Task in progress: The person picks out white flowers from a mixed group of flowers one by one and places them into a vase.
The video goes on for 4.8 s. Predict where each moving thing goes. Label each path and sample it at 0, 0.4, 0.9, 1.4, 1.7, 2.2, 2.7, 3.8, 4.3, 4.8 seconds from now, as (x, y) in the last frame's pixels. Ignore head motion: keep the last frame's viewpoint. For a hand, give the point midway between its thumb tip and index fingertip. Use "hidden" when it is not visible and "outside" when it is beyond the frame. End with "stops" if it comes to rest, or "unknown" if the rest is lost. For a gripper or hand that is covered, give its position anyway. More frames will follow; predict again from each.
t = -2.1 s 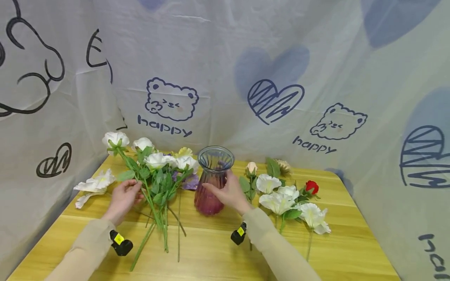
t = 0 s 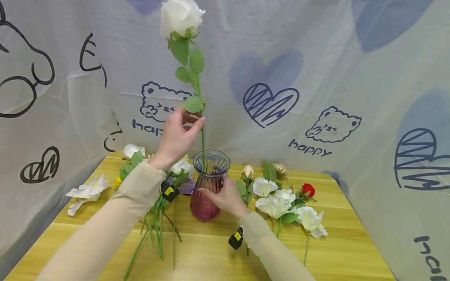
white rose with leafy stem: (181, 21) (218, 61) (232, 92) (234, 124) stops
left hand: (202, 116) (211, 134) (216, 149) (215, 157) (210, 158) (203, 157) (197, 157) (163, 189) (165, 206) (164, 210)

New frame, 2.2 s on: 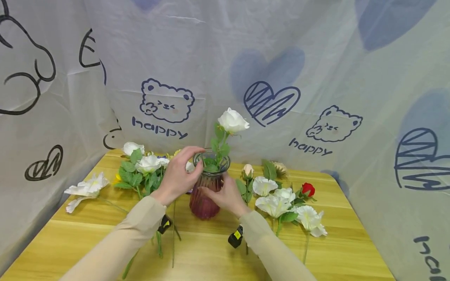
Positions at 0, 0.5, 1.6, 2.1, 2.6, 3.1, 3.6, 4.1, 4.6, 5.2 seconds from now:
left hand: (203, 155) (197, 155) (162, 187) (164, 204) (163, 209) (161, 209) (156, 202) (148, 199) (142, 192) (143, 185)

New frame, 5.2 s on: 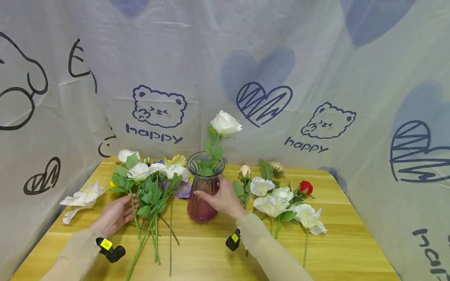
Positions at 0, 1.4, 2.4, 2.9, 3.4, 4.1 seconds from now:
white rose with leafy stem: (128, 156) (117, 96) (176, 14) (193, 18) (194, 58) (206, 105)
left hand: (140, 192) (143, 157) (182, 112) (190, 110) (193, 129) (199, 151)

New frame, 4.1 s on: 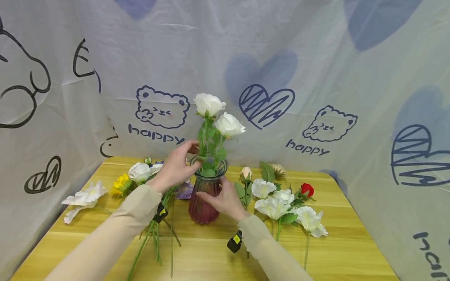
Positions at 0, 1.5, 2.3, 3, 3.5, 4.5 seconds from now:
white rose with leafy stem: (209, 106) (203, 119) stops
white iris with thin stem: (85, 197) (85, 197) (85, 197) (85, 197) (86, 197) (86, 186)
left hand: (202, 152) (175, 167) (130, 178) (125, 199) (130, 207) (127, 207)

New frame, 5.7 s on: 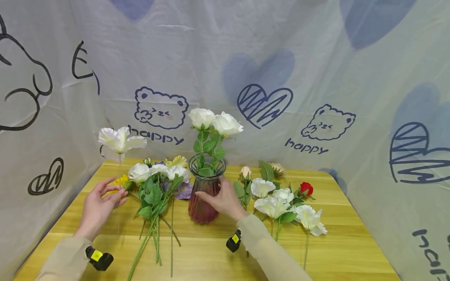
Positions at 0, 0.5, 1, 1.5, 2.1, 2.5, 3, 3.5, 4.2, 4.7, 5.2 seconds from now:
white iris with thin stem: (121, 141) (112, 123) (138, 100) (149, 65) (170, 59) (182, 79) (185, 77) (176, 65) (195, 96) (196, 116) (193, 127)
left hand: (124, 181) (140, 167) (159, 150) (172, 123) (186, 114) (193, 127) (195, 124) (190, 114) (199, 136) (199, 148) (198, 147)

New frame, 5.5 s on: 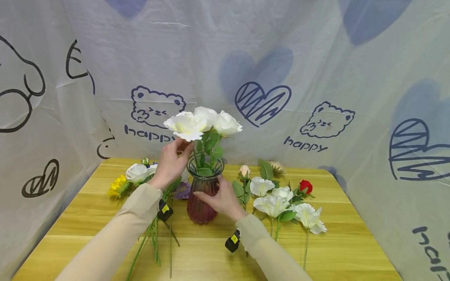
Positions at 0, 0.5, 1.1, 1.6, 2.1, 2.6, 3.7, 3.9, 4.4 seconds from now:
white iris with thin stem: (186, 126) (189, 134) (188, 138) (199, 136) stops
left hand: (195, 145) (197, 149) (192, 152) (172, 160) (155, 185) (157, 204) (161, 214) (159, 213) (156, 216)
right hand: (200, 180) (200, 180) (200, 178) (202, 174) (207, 173) (208, 172) (207, 176) stops

